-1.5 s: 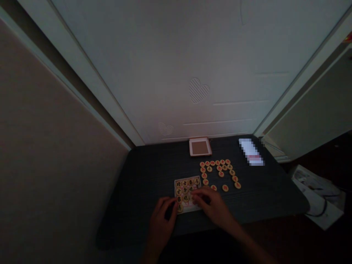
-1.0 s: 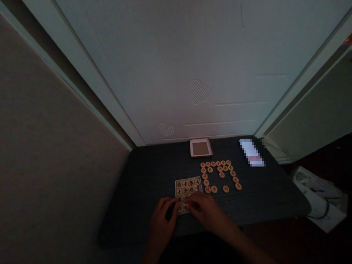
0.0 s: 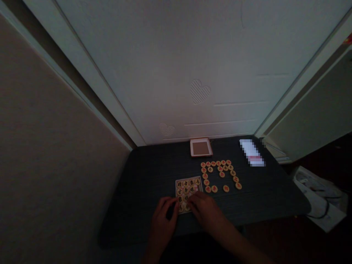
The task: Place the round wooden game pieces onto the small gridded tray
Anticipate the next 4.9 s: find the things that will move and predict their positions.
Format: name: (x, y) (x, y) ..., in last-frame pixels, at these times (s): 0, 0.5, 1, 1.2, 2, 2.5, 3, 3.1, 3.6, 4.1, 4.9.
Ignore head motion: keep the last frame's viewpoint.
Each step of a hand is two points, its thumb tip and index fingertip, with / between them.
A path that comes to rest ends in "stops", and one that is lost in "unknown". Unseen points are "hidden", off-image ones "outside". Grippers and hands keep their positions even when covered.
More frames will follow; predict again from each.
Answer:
round wooden game piece: (210, 169) (210, 169) (210, 169) (210, 169) (212, 173) (213, 177) (207, 199) (206, 205) stops
left hand: (177, 205)/(179, 200) (185, 198)/(177, 186) (179, 196)/(175, 189) (177, 196)/(173, 190) (176, 196)/(174, 192) (178, 198)/(176, 194) (207, 206)/(205, 201) (207, 207)/(205, 202) (206, 208)/(206, 200) (206, 211)/(207, 202) (203, 211)/(204, 201)
right hand: (190, 203)/(186, 206) (211, 198)/(206, 195) (231, 175)/(229, 172) (234, 169)/(231, 166) (217, 179)/(211, 175) (216, 182)/(213, 177) (211, 214)/(202, 204) (209, 214)/(202, 204) (207, 211)/(203, 203) (207, 205)/(204, 204) (208, 201)/(203, 203)

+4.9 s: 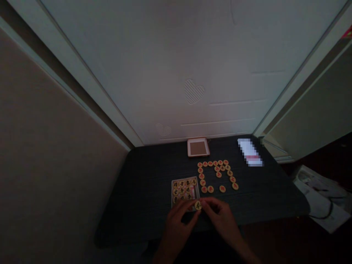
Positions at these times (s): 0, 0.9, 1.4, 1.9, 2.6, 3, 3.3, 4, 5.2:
round wooden game piece: (198, 205) (193, 190) stops
round wooden game piece: (228, 168) (228, 168) (228, 168) (228, 168) (228, 168) (228, 168) (228, 168) (228, 168) (205, 202)
left hand: (198, 212)/(199, 202) (192, 196)/(195, 189) (194, 194)/(197, 193) (190, 195)/(190, 188) (188, 201)/(191, 195) (194, 193)/(198, 193) (194, 192)/(198, 191) (167, 194)/(168, 192) (204, 206)/(204, 201)
right hand: (202, 202)/(198, 204) (203, 203)/(198, 199) (202, 204)/(198, 200) (203, 204)/(198, 201) (203, 203)/(199, 200) (203, 203)/(199, 200) (203, 203)/(199, 200) (240, 171)/(230, 165) (211, 213)/(204, 202)

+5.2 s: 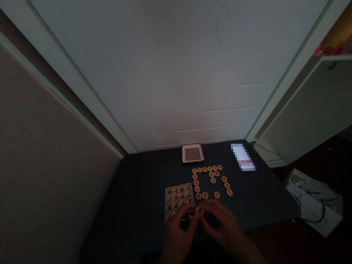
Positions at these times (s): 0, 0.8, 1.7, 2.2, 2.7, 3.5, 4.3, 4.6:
left hand: (198, 214)/(198, 209) (195, 217)/(196, 208) (196, 220)/(196, 210) (197, 222)/(198, 210) (197, 220)/(197, 212) (195, 218)/(196, 208) (194, 218)/(196, 210) (179, 212)/(181, 206)
right hand: (205, 221)/(198, 210) (197, 217)/(193, 206) (199, 212)/(196, 211) (199, 212)/(199, 215) (198, 214)/(197, 215) (196, 217)/(193, 209) (198, 216)/(194, 211) (197, 213)/(199, 214)

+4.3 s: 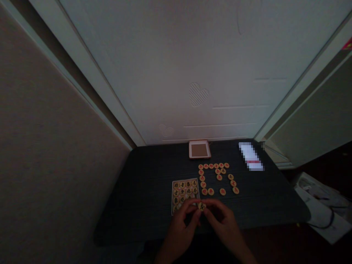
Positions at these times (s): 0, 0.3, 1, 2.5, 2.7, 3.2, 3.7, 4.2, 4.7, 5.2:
round wooden game piece: (202, 206) (204, 204) (189, 205) (190, 207) (190, 207) hidden hidden hidden hidden hidden
round wooden game piece: (230, 177) (230, 177) (230, 177) (230, 177) (230, 176) (229, 175) (221, 183) (211, 193) (199, 206) (200, 205)
left hand: (201, 211)/(202, 204) (186, 203)/(188, 198) (172, 202)/(173, 198) (179, 201)/(180, 198) (184, 204)/(186, 201) (191, 210)/(194, 208) (203, 209)/(203, 208) (197, 208)/(199, 202) (200, 209)/(200, 201) (200, 211)/(202, 201)
right hand: (204, 209)/(201, 204) (203, 206)/(205, 207) (191, 207)/(189, 205) (229, 185)/(228, 182) (232, 179)/(233, 174) (230, 176)/(229, 171) (204, 218)/(197, 208) (200, 218)/(196, 207) (202, 206)/(200, 205) (204, 205)/(203, 206)

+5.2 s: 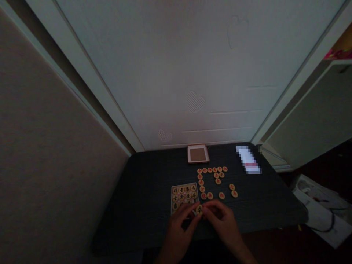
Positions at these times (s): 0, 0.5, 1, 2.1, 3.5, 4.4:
left hand: (200, 216)/(201, 205) (199, 216)/(200, 206) (198, 216)/(199, 208) (199, 214)/(200, 208) (198, 214)/(198, 205) (191, 212)/(194, 206)
right hand: (203, 209)/(202, 210) (203, 210)/(202, 209) (203, 218)/(199, 209) (202, 215)/(201, 208) (201, 213)/(198, 206) (204, 207)/(201, 208)

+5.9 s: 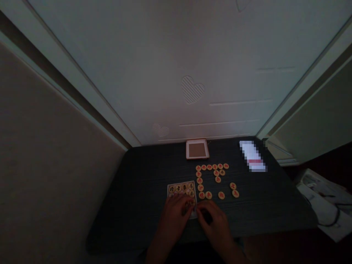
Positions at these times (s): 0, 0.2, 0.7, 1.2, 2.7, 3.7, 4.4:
round wooden game piece: (222, 172) (222, 172) (222, 172) (222, 172) (195, 215) stops
left hand: (192, 207)/(195, 203) (191, 207)/(194, 202) (184, 204)/(187, 198) (167, 202)/(166, 194) (194, 212)/(198, 209) (195, 219)/(197, 206) (194, 222)/(196, 208)
right hand: (200, 211)/(196, 211) (200, 211)/(196, 211) (204, 210)/(201, 209) (231, 181)/(222, 172) (198, 223)/(195, 210) (199, 220)/(196, 210) (199, 220)/(196, 212)

